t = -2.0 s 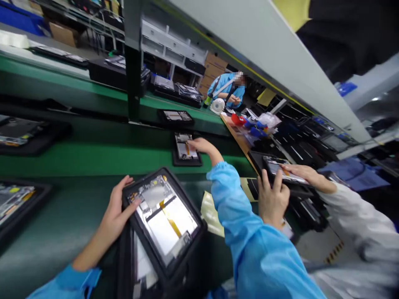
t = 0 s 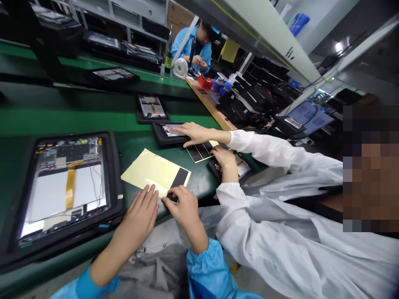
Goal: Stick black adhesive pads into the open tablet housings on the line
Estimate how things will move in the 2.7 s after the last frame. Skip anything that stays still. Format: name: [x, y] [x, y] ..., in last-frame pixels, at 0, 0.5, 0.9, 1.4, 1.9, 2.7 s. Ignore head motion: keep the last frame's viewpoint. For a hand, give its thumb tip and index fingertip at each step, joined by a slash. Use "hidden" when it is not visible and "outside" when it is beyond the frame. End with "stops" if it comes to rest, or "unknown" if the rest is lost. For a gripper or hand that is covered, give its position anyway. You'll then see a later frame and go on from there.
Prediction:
black adhesive strip: [180, 179] [178, 180] [179, 180] [182, 179] [189, 182] [197, 180]
left hand: [156, 206]/[158, 191] [157, 206]/[158, 191] [157, 206]/[159, 190] [156, 205]/[166, 191] [163, 201]/[169, 199] [184, 190]/[185, 184]
right hand: [165, 198]/[166, 195] [167, 196]/[169, 196] [173, 195]/[169, 197] [177, 191]/[176, 196] [197, 183]/[199, 188] [204, 182]/[206, 187]

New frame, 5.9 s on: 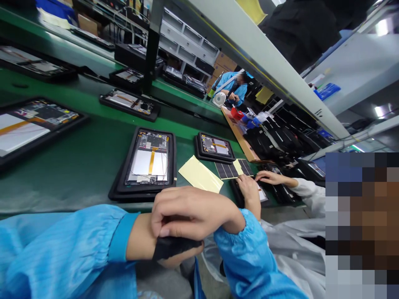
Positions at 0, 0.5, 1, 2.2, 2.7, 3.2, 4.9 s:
black adhesive strip: hidden [176, 258] [109, 215] [122, 171] [121, 172] [119, 170] [128, 184]

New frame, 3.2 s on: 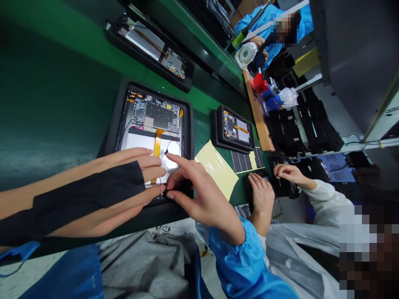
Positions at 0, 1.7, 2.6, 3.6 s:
black adhesive strip: [90, 191] [113, 218] [81, 197] [111, 202]
left hand: [150, 209]/[169, 188] [163, 196]/[175, 190] [117, 183]/[153, 181] [162, 183]/[165, 185]
right hand: [169, 191]/[165, 154] [199, 214]/[204, 187] [180, 219]/[190, 191] [179, 225]/[194, 192]

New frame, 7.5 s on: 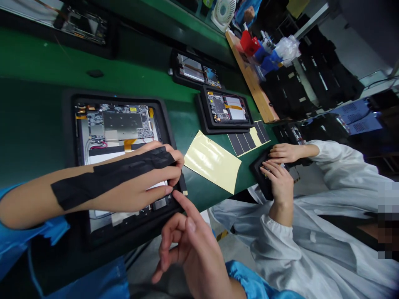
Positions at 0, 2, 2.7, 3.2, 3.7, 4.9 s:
black adhesive strip: [132, 166] hidden outside [179, 182] [175, 165] [176, 170]
right hand: [194, 216]/[182, 193] outside [229, 256]/[225, 277] [184, 196]/[190, 170] [181, 194]/[173, 176] [177, 197]/[178, 174]

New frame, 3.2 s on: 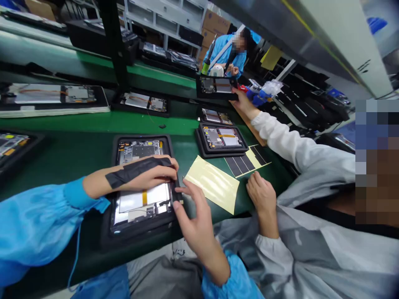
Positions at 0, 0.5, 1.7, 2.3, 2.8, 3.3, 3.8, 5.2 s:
open tablet in black tray: [143, 186] [143, 186] [143, 186] [143, 186] [143, 186] [143, 186] [143, 186] [161, 157]
black adhesive strip: [176, 191] [174, 178] [174, 182] [172, 180] [169, 174] [169, 175] [169, 175] hidden
left hand: [171, 176]/[174, 181] [170, 163]/[172, 172] [164, 176]/[164, 187] [164, 169]/[162, 177] [162, 165]/[163, 175] [161, 164]/[162, 176] [160, 163]/[162, 178] unknown
right hand: [179, 202]/[183, 180] [178, 203]/[171, 184] [176, 206]/[175, 183] [175, 203]/[174, 182] [167, 179]/[170, 182] [168, 180]/[168, 182] [167, 179]/[167, 180] [185, 169]/[187, 164]

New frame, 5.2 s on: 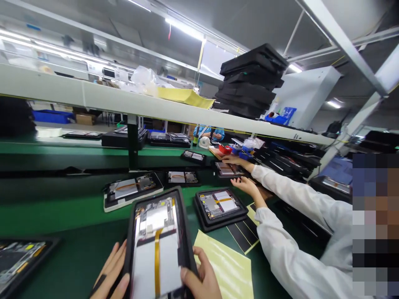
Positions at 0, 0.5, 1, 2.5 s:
open tablet in black tray: [158, 249] [150, 180] [147, 152] [138, 154]
open tablet in white-edged tray: [132, 189] [132, 189] [132, 189] [142, 192]

